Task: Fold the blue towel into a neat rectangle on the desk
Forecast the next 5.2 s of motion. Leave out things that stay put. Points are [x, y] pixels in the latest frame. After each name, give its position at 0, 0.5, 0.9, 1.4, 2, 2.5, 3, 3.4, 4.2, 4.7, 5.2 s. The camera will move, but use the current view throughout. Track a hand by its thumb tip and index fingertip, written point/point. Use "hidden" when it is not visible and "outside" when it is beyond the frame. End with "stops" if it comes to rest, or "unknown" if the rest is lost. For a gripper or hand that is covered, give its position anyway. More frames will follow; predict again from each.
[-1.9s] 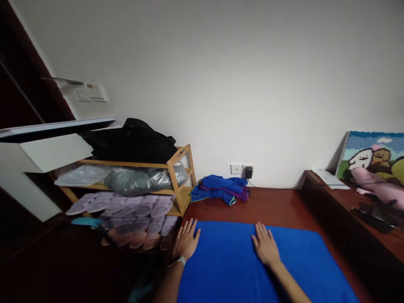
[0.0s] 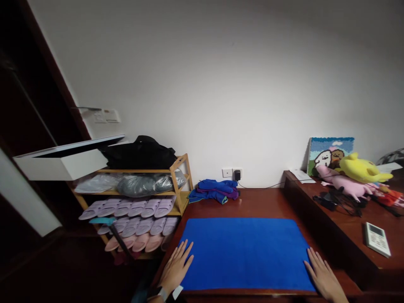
left hand: [191, 255]/[192, 241] [192, 256]/[193, 241] [192, 258]/[192, 242] [191, 257]/[193, 242] [201, 228]/[199, 219] stops
right hand: [306, 267]/[303, 254] [271, 252]/[272, 237] [234, 241]/[237, 228] [235, 231]/[240, 221] [234, 232]/[239, 222] [225, 226]/[229, 218] [284, 226]/[287, 218] [278, 221]/[281, 216] [271, 225]/[274, 218] [260, 220]/[265, 213] [244, 227]/[247, 219]

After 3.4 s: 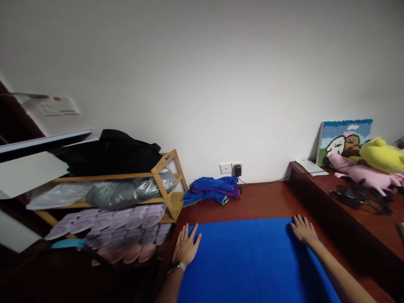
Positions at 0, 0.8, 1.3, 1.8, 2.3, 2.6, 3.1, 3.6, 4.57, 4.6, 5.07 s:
left hand: [199, 235]/[196, 223] [200, 235]/[197, 224] [200, 235]/[196, 224] [199, 235]/[195, 224] [190, 235]/[191, 226] [197, 273]/[197, 255] [197, 274]/[196, 255] [197, 272]/[195, 253] [194, 244]/[190, 233] stops
right hand: [290, 222]/[292, 215] [281, 227]/[283, 218] [269, 223]/[273, 214] [250, 233]/[253, 221] [297, 235]/[295, 219] [228, 264]/[230, 244] [249, 274]/[252, 253] [335, 280]/[327, 260] [225, 237]/[228, 224] [229, 236]/[232, 223] [300, 226]/[303, 217]

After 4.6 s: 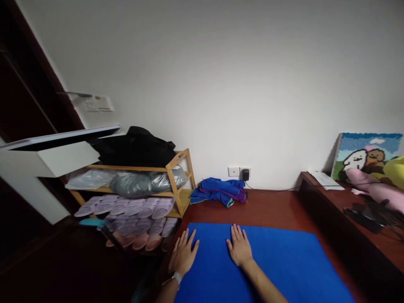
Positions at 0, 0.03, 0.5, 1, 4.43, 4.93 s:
blue towel with white tag: [254, 261] [254, 261] [254, 261] [254, 261] [198, 271] [207, 298]
right hand: [227, 239]/[231, 226] [231, 239]/[235, 226] [307, 241]/[312, 232] [310, 237]/[311, 230] [187, 232]/[183, 234] [214, 250]/[211, 246]

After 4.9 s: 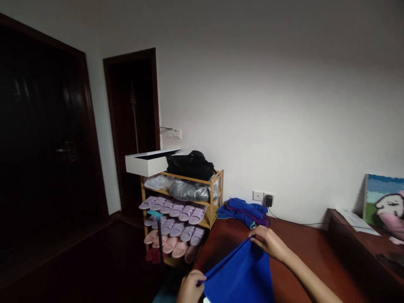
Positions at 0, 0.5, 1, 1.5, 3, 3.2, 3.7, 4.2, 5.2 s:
blue towel with white tag: [243, 276] [272, 283] [291, 291] [300, 295] [273, 285] [270, 282] stops
left hand: [203, 282]/[208, 281] [226, 237]/[231, 238] [247, 242]/[249, 241] [253, 237]/[254, 240] [259, 278]/[262, 265] [258, 279]/[256, 264] [260, 280]/[262, 265] [261, 295]/[260, 275] [292, 268]/[291, 259]
right hand: [251, 238]/[248, 238] [310, 238]/[303, 232] [347, 255]/[337, 247] [358, 258]/[345, 249] [279, 297]/[287, 284] [280, 288]/[282, 272] [296, 290]/[303, 279] [297, 271]/[297, 260] [297, 271]/[299, 262]

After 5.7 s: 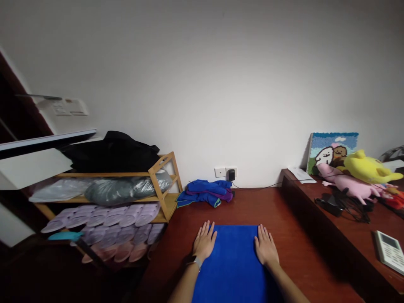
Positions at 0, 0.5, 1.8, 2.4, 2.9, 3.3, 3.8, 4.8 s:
left hand: [215, 232]/[213, 222] [253, 238]/[252, 228] [254, 249]/[251, 234] [213, 244]/[208, 232] [242, 265]/[242, 246] [231, 265]/[225, 248] [205, 267]/[201, 250] [206, 286]/[201, 263]
right hand: [255, 237]/[259, 227] [252, 238]/[259, 226] [254, 238]/[258, 227] [253, 237]/[258, 226] [260, 262]/[263, 247] [259, 265]/[263, 248] [262, 275]/[265, 256] [263, 285]/[266, 264]

